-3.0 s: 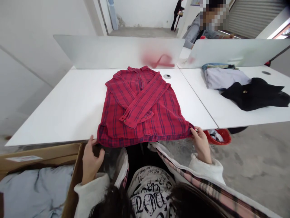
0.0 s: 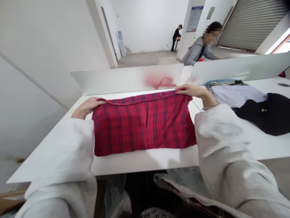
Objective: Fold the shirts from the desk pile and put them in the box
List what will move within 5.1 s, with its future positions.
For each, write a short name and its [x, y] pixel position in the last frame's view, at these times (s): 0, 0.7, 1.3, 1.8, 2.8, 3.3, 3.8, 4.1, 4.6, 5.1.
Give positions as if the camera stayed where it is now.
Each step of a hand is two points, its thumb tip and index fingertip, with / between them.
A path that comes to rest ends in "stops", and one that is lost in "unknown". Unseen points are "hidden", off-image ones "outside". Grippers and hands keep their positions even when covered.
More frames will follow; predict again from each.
red plaid shirt: [144, 124] [143, 126] [143, 126] [143, 126] [143, 130] [144, 130] [142, 128] stops
left hand: [108, 102]/[107, 103] [111, 106]/[110, 104] [132, 153]/[130, 140] [105, 154]/[113, 144] [99, 145]/[99, 148] [97, 141]/[97, 141] [109, 104]/[108, 107] [114, 114]/[110, 120] [116, 113]/[115, 113] [114, 106]/[113, 103]
right hand: [172, 103]/[172, 104] [165, 98]/[166, 96] [152, 150]/[147, 137] [180, 140]/[171, 132] [192, 131]/[193, 133] [189, 130]/[192, 128] [173, 102]/[175, 102] [172, 105]/[176, 111] [170, 105]/[172, 107] [170, 101]/[170, 97]

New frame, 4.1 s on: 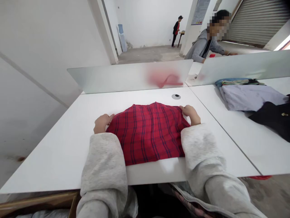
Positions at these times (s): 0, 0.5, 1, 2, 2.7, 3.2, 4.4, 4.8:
left hand: [115, 116]/[111, 122] [117, 114]/[116, 115] [115, 108]/[114, 104] [142, 115]/[140, 109] [135, 135]/[131, 127] [117, 137]/[111, 130] [140, 164]/[139, 152] [142, 163]/[141, 151]
right hand: [179, 107]/[182, 113] [176, 106]/[178, 108] [177, 102]/[176, 98] [150, 114]/[151, 106] [161, 109]/[161, 103] [169, 114]/[171, 107] [208, 154]/[207, 144] [206, 153]/[205, 145]

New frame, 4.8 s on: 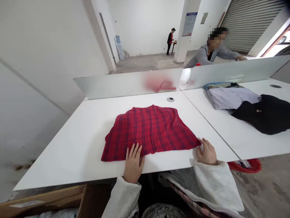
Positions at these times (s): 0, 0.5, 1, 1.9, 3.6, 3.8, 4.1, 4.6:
red plaid shirt: [148, 130] [147, 130] [146, 130] [139, 137] [149, 135] [150, 136] [148, 135] [136, 144]
left hand: [143, 156]/[142, 146] [148, 161]/[149, 156] [144, 151]/[148, 149] [184, 170]/[179, 155] [204, 143]/[203, 139] [202, 142]/[201, 136] [179, 134]/[176, 131] [114, 161]/[113, 163]
right hand: [198, 146]/[197, 140] [174, 154]/[169, 153] [165, 155]/[160, 151] [165, 121]/[161, 118] [177, 126]/[173, 123] [182, 123]/[178, 123] [177, 112]/[176, 113] [129, 118]/[123, 118]

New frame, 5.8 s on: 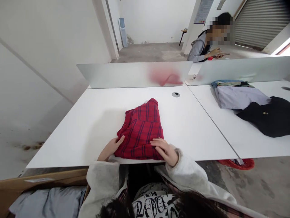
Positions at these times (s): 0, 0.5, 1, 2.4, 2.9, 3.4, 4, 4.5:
red plaid shirt: [142, 132] [146, 136] [146, 143] [152, 127] [152, 129] [151, 127] [150, 129] [153, 129]
left hand: [127, 137]/[125, 142] [126, 134]/[132, 131] unknown
right hand: [156, 148]/[151, 144] [166, 131]/[164, 126] [162, 122]/[157, 123] [162, 111]/[160, 110] stops

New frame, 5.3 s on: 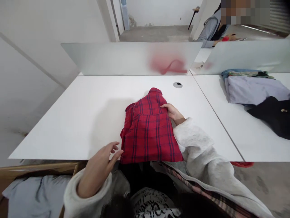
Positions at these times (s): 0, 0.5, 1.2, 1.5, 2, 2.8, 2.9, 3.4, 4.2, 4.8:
red plaid shirt: [149, 130] [149, 127] [144, 141] [57, 171] outside [35, 217] [36, 216] [22, 214] [22, 214] hidden
left hand: [122, 150]/[120, 146] [143, 111]/[138, 103] [125, 126]/[126, 118] [12, 204]/[25, 173] outside outside outside [22, 203]/[23, 199] [138, 135]/[140, 138] [170, 124]/[168, 128]
right hand: [159, 107]/[157, 104] [158, 106]/[156, 101] [142, 112]/[140, 110] [72, 136]/[75, 126] outside [52, 198]/[43, 198] [53, 197]/[45, 197] [9, 204]/[4, 205] [183, 104]/[181, 102] [251, 109]/[248, 106]

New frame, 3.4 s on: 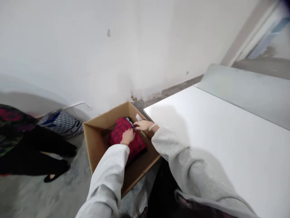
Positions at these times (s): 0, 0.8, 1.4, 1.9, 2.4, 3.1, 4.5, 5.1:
left hand: [136, 133]/[134, 130] outside/[283, 212] outside outside outside outside [283, 180]/[277, 173] outside
right hand: [137, 129]/[134, 127] outside unknown

